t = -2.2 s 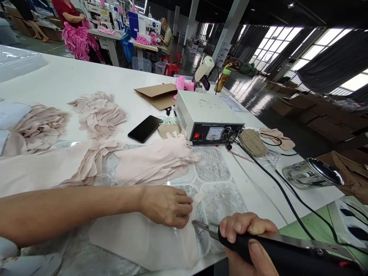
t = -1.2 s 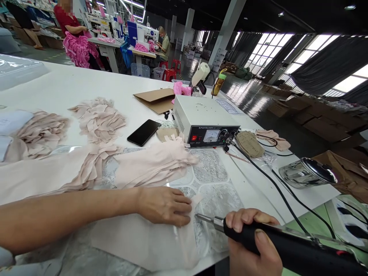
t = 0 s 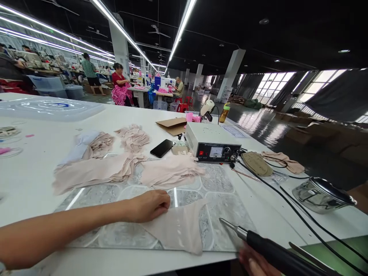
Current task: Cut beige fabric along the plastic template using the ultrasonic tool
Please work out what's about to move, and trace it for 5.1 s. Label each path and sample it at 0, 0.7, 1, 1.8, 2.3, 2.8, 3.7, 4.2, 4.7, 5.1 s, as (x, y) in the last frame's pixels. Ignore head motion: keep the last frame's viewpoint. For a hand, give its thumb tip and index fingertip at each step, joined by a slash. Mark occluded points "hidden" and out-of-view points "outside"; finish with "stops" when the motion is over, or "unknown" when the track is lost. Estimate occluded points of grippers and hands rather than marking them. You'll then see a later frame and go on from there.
black handheld ultrasonic tool: hidden hidden hidden hidden hidden hidden (280, 259) (280, 259) outside outside
wide beige fabric piece: (175, 226) (173, 223) (142, 224) (115, 213) stops
long beige fabric piece: hidden hidden hidden (172, 171) (171, 173) (170, 172) (165, 206) (169, 210) stops
left hand: (162, 208)/(163, 213) (147, 225)/(150, 220) (112, 214)/(113, 216) (156, 184)/(157, 176) (161, 178)/(163, 173) (161, 173)/(162, 170) (140, 222)/(137, 231) (169, 213)/(164, 225) (192, 226)/(205, 228) (192, 224)/(201, 223)

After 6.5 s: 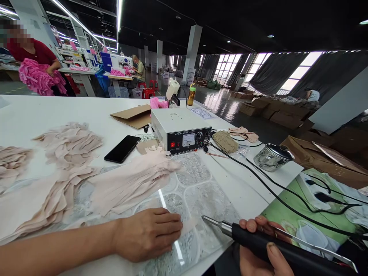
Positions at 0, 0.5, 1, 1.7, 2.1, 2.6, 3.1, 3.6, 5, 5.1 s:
black handheld ultrasonic tool: (285, 251) (285, 250) (280, 245) (272, 233) (268, 234) (260, 231) (266, 242) (266, 242) (263, 241) (263, 239)
long beige fabric piece: (127, 262) (125, 262) (125, 261) (125, 261) (121, 262) (117, 266) (114, 268) stops
right hand: (270, 241)/(272, 229) (268, 233)/(269, 227) (260, 229)/(260, 224) (251, 218)/(252, 218) (247, 218)/(249, 218) (234, 218)/(237, 218) (246, 230)/(248, 227) (242, 228)/(245, 226) (241, 227)/(243, 223) (240, 225)/(242, 221)

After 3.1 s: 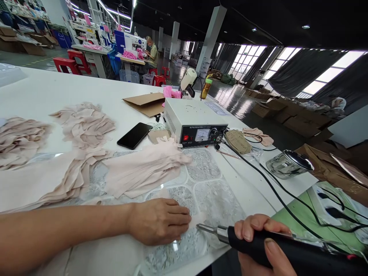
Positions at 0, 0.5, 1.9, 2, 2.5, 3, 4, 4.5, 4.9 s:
black handheld ultrasonic tool: (287, 251) (287, 251) (285, 250) (284, 248) (282, 246) (279, 247) (327, 256) (308, 236) (315, 240)
long beige fabric piece: (127, 247) (125, 248) (126, 248) (126, 248) (125, 248) (126, 249) (148, 239) (163, 223) (163, 223)
left hand: (182, 239)/(190, 230) (182, 237)/(190, 232) (181, 238)/(191, 229) (180, 239)/(192, 229) (180, 238)/(191, 226) (181, 238)/(191, 227) (188, 221)/(193, 219) (185, 217)/(196, 217) (185, 219)/(194, 215)
right hand: (267, 236)/(268, 233) (261, 233)/(264, 231) (262, 232)/(263, 228) (260, 230)/(262, 226) (261, 228)/(263, 224) (258, 231)/(260, 227) (266, 216)/(268, 212) (262, 206)/(261, 203) (266, 210)/(268, 205)

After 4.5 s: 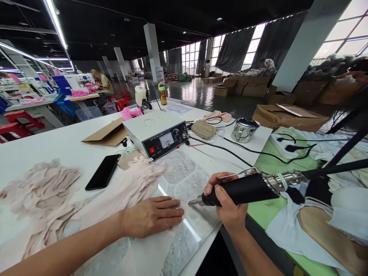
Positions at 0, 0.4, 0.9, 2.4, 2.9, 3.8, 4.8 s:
black handheld ultrasonic tool: (248, 189) (250, 191) (252, 197) (244, 192) (239, 199) (231, 202) (219, 207)
long beige fabric piece: (151, 247) (150, 247) (153, 243) (152, 249) (155, 253) (154, 254) (149, 266)
left hand: (171, 228)/(182, 222) (171, 230)/(180, 220) (172, 231)/(182, 222) (174, 235)/(171, 230) (174, 234)/(173, 228) (172, 236)/(173, 233) (173, 235)/(172, 236)
right hand: (216, 184)/(216, 181) (218, 186)/(219, 180) (220, 189)/(222, 184) (220, 186)/(221, 181) (216, 194)/(216, 189) (212, 200)/(212, 196) (201, 204)/(203, 202)

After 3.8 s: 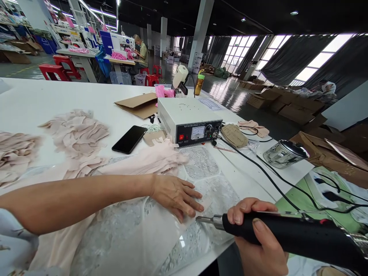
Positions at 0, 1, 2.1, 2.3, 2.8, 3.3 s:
black handheld ultrasonic tool: (290, 234) (273, 232) (304, 263) outside outside outside
long beige fabric piece: (162, 232) (156, 240) (159, 238) (151, 253) (140, 264) (189, 228)
left hand: (182, 223)/(184, 222) (184, 224)/(184, 224) (189, 217)/(198, 217) (194, 231)/(194, 209) (185, 238)/(193, 223) (183, 235)/(194, 221)
right hand: (257, 218)/(257, 213) (244, 217)/(246, 215) (282, 244)/(282, 237) (302, 259)/(304, 254) (319, 267)/(319, 257) (292, 255)/(284, 244)

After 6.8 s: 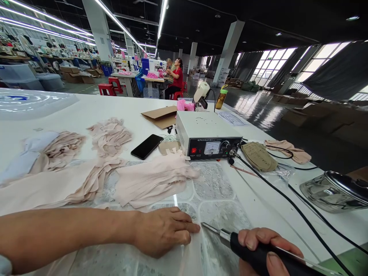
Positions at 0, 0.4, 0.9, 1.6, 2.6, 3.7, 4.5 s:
black handheld ultrasonic tool: hidden (275, 260) outside outside outside outside outside
long beige fabric piece: (187, 251) (187, 252) (188, 256) (193, 263) (196, 270) (194, 273) (194, 275)
left hand: (176, 246)/(182, 248) (177, 246)/(182, 247) (180, 241)/(183, 247) (184, 240)/(184, 244) (191, 260)/(208, 248) (191, 267)/(206, 252) (192, 269)/(203, 250)

